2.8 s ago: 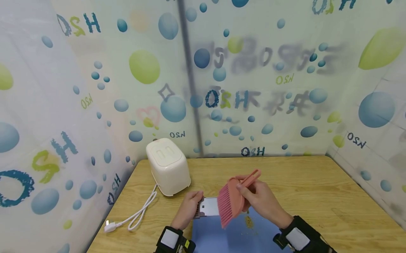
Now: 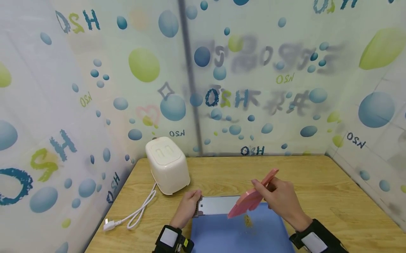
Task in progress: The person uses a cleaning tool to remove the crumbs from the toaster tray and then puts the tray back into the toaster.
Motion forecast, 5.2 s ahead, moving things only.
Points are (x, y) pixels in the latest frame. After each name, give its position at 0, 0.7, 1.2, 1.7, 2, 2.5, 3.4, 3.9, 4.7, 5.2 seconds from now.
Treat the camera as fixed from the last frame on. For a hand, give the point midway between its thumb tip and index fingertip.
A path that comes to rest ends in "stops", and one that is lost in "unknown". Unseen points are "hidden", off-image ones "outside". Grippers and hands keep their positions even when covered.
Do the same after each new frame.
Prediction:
pink hand brush: (252, 197) (249, 184) (229, 186) (220, 194) (222, 197) (225, 196) (238, 197) (245, 197) (253, 196) (256, 195)
right hand: (261, 187) (257, 171) (232, 172) (223, 178) (226, 180) (230, 182) (243, 181) (251, 180) (258, 178) (262, 177)

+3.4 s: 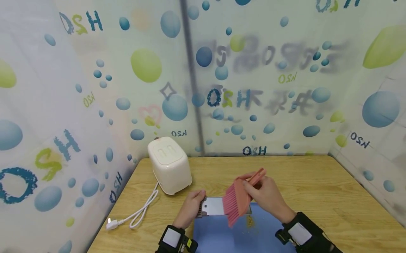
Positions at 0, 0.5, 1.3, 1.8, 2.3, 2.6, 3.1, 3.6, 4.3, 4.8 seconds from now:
pink hand brush: (240, 197) (247, 197) (255, 196) (258, 195) (262, 194) (258, 186) (235, 185) (220, 191) (221, 196) (226, 197)
right hand: (245, 181) (253, 180) (260, 178) (264, 177) (268, 175) (266, 170) (241, 169) (223, 176) (226, 181) (231, 181)

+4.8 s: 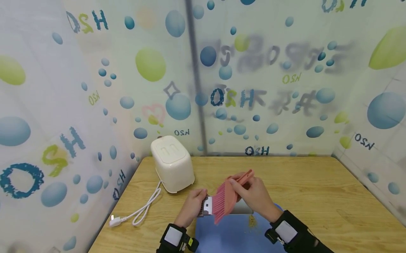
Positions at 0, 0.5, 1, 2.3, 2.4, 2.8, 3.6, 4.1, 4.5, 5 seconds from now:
pink hand brush: (228, 196) (236, 197) (242, 196) (253, 195) (253, 194) (254, 194) (260, 195) (261, 196) (261, 192) (249, 181)
right hand: (234, 181) (242, 181) (249, 181) (262, 181) (263, 182) (265, 183) (270, 186) (271, 187) (272, 182) (256, 165)

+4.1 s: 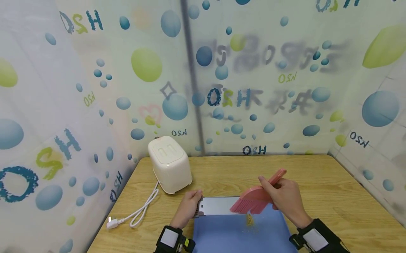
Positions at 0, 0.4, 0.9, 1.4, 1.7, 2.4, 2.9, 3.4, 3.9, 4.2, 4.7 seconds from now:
pink hand brush: (258, 195) (258, 192) (246, 181) (225, 186) (222, 191) (227, 195) (233, 195) (241, 196) (246, 196) (249, 196) (255, 195)
right hand: (268, 186) (269, 181) (253, 165) (229, 171) (226, 175) (232, 178) (239, 179) (247, 179) (253, 178) (255, 178) (262, 177)

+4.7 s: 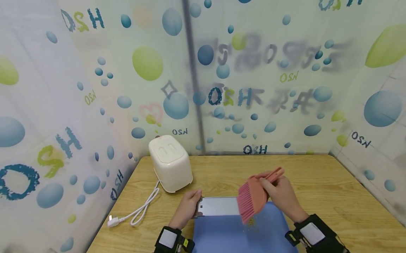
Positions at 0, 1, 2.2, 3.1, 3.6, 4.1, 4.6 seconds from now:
pink hand brush: (256, 195) (263, 194) (224, 192) (228, 198) (235, 198) (238, 198) (246, 197)
right hand: (263, 177) (272, 175) (229, 175) (234, 180) (241, 180) (246, 180) (253, 179)

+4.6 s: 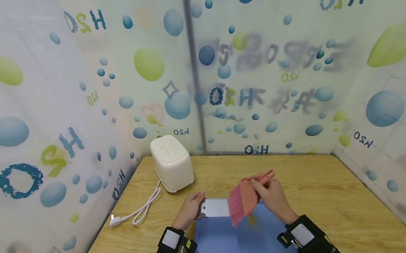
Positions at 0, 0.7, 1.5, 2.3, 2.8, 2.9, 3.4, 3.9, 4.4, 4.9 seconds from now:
pink hand brush: (247, 197) (254, 196) (263, 196) (267, 187) (241, 186) (237, 186) (225, 195) (227, 200) (231, 201) (236, 200)
right hand: (254, 179) (261, 179) (272, 177) (277, 169) (250, 169) (245, 170) (233, 179) (235, 183) (238, 183) (244, 183)

